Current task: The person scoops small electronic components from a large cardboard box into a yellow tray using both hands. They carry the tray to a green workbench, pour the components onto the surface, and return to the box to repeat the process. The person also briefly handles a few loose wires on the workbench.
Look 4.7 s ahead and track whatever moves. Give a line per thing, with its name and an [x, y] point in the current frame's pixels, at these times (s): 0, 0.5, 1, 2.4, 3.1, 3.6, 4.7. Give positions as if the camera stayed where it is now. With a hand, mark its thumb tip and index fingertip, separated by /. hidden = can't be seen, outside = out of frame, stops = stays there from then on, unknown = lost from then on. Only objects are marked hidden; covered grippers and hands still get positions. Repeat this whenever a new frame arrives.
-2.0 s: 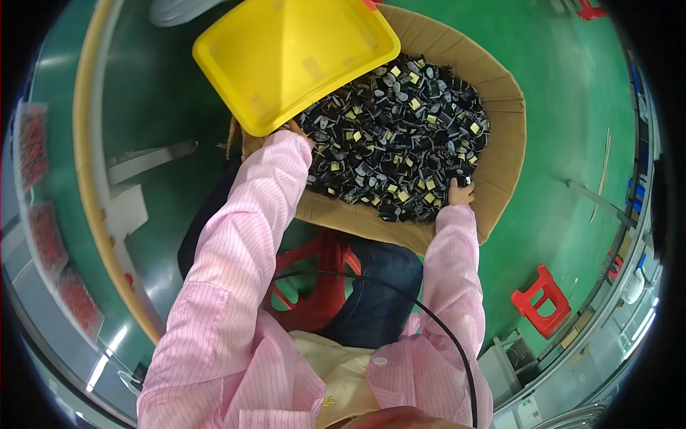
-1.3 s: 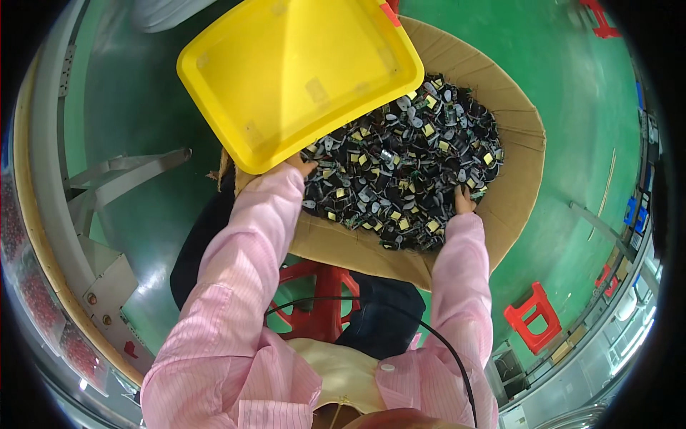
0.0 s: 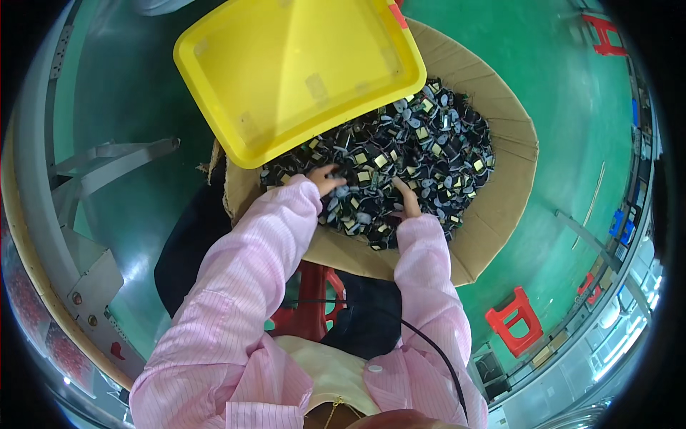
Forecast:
yellow plastic tray: [298, 71] [298, 71] [298, 71] [293, 58] [438, 131] [433, 132] [433, 132]
handful of small electronic components: [367, 189] [355, 195] [377, 186] [319, 92] [456, 156] [451, 154] [451, 154]
left hand: [345, 182]/[337, 166] [345, 171]/[342, 172] [365, 160]/[366, 155] [230, 76]/[202, 47] [318, 147]/[309, 127] [303, 169]/[295, 150] [298, 194]/[303, 173]
right hand: [396, 182]/[392, 180] [379, 179]/[368, 178] [417, 178]/[405, 144] [380, 95]/[378, 88] [450, 195]/[441, 185] [426, 215]/[439, 211] [394, 209]/[410, 201]

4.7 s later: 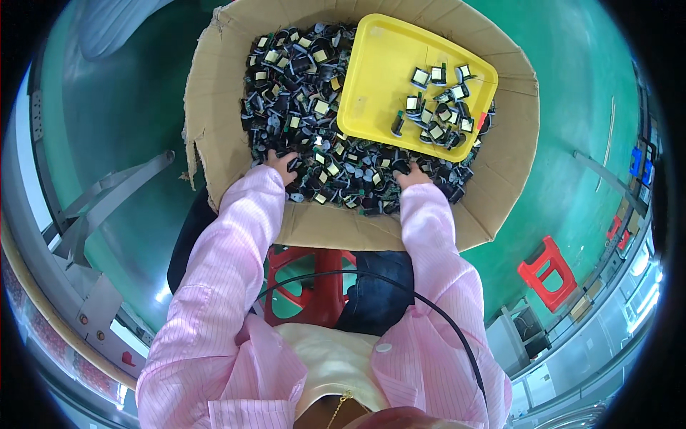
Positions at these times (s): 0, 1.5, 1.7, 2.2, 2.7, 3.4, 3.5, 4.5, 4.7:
handful of small electronic components: hidden [339, 178] [338, 185] [375, 163] hidden hidden hidden hidden hidden
left hand: [294, 178]/[295, 157] [306, 158]/[309, 155] [314, 156]/[320, 152] [361, 131]/[372, 135] [303, 116]/[292, 113] [338, 169]/[313, 151] [339, 166]/[324, 150] [356, 170]/[348, 162] [357, 172]/[352, 166]
right hand: [396, 175]/[413, 164] [374, 163]/[366, 169] [370, 162]/[357, 164] [414, 149]/[406, 125] [423, 172]/[437, 156] [391, 163]/[412, 154] [394, 159]/[404, 150] [395, 154]/[396, 158] [389, 152]/[385, 157]

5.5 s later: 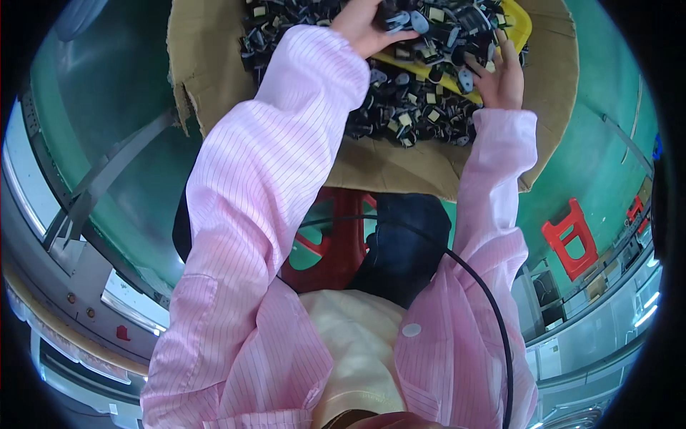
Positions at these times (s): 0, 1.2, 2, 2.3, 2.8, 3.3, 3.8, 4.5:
yellow plastic tray: [445, 43] [445, 43] [445, 43] [445, 43] [445, 43] [445, 43] [445, 43] [445, 16]
handful of small electronic components: hidden [374, 113] [387, 107] [449, 16] hidden hidden hidden hidden
left hand: outside [358, 113]/[353, 105] [371, 86]/[377, 83] outside/[435, 3] [303, 11]/[282, 7] [333, 54]/[328, 57] [359, 80]/[357, 79] outside
right hand: [506, 41]/[491, 31] [394, 107]/[401, 102] [408, 93]/[394, 87] [499, 37]/[472, 23] [460, 107]/[452, 115] [412, 84]/[416, 89] [406, 85]/[380, 90] [524, 58]/[522, 46]

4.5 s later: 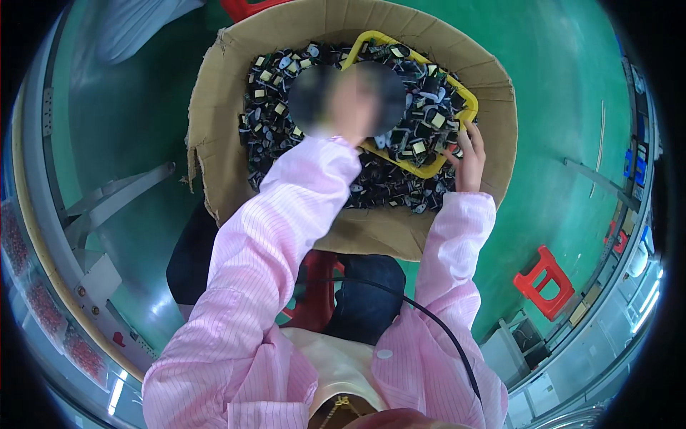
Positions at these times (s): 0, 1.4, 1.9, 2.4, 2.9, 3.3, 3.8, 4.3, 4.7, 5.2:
yellow plastic tray: [405, 104] [389, 129] [351, 210] outside outside outside outside outside outside [282, 427]
heap of small electronic components: [409, 105] [377, 146] [326, 321] outside outside outside outside outside outside outside
left hand: [374, 96]/[363, 73] [255, 185]/[250, 162] [260, 368]/[216, 344] outside outside outside outside outside outside outside
right hand: [466, 133]/[467, 122] [486, 188]/[472, 197] [496, 249]/[477, 254] outside outside outside outside outside outside outside

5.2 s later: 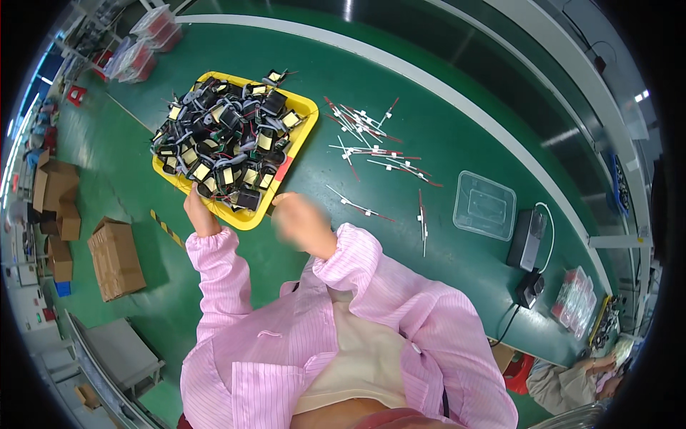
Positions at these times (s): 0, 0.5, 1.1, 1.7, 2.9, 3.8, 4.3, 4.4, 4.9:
yellow plastic tray: [234, 148] [237, 109] [232, 103] [225, 102] [198, 97] [208, 77] [202, 65] [203, 67] [231, 58]
heap of small electronic components: [225, 139] [228, 97] [226, 88] [235, 88] [260, 88] [264, 86] [270, 81] [268, 79] [314, 78]
left hand: [193, 185]/[203, 178] [189, 128]/[197, 121] [175, 111]/[181, 113] [161, 129]/[163, 120] unknown
right hand: [276, 214]/[277, 208] [280, 220]/[278, 217] [287, 219]/[283, 206] [250, 143]/[268, 124] [223, 134]/[243, 127] [227, 102]/[241, 104] [229, 85]/[237, 87] [214, 101]/[239, 74] [250, 89]/[275, 67]

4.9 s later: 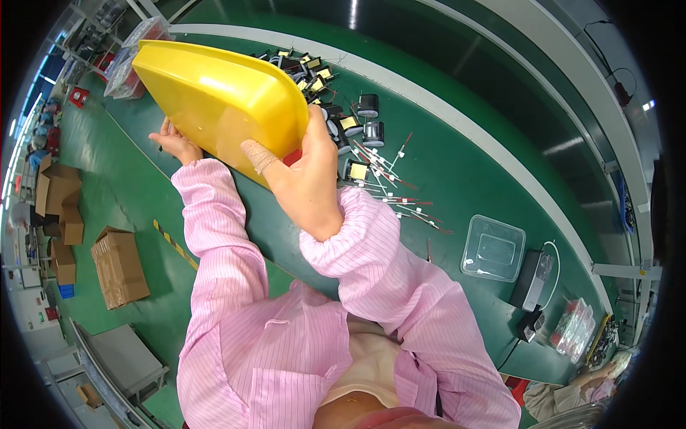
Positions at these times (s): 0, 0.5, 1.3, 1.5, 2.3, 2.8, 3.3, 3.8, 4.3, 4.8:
yellow plastic tray: [222, 107] [253, 108] [312, 88] [324, 80] [493, 96] [597, 211] [609, 378] hidden outside outside
heap of small electronic components: [322, 102] [301, 107] [270, 118] [270, 118] [270, 118] [270, 118] [270, 118] [270, 118] hidden hidden
left hand: [150, 140]/[171, 114] [147, 147]/[169, 119] [153, 130]/[176, 113] [154, 127]/[177, 113] [162, 120]/[180, 110] [182, 123]/[174, 122] [193, 117]/[159, 97] [511, 189]/[569, 167] [544, 365]/[575, 361] [512, 391]/[534, 384]
right hand: [248, 148]/[277, 117] [282, 126]/[312, 93] [397, 99]/[418, 66] [424, 96]/[445, 65] [586, 169]/[597, 139] [633, 303]/[647, 284] unknown

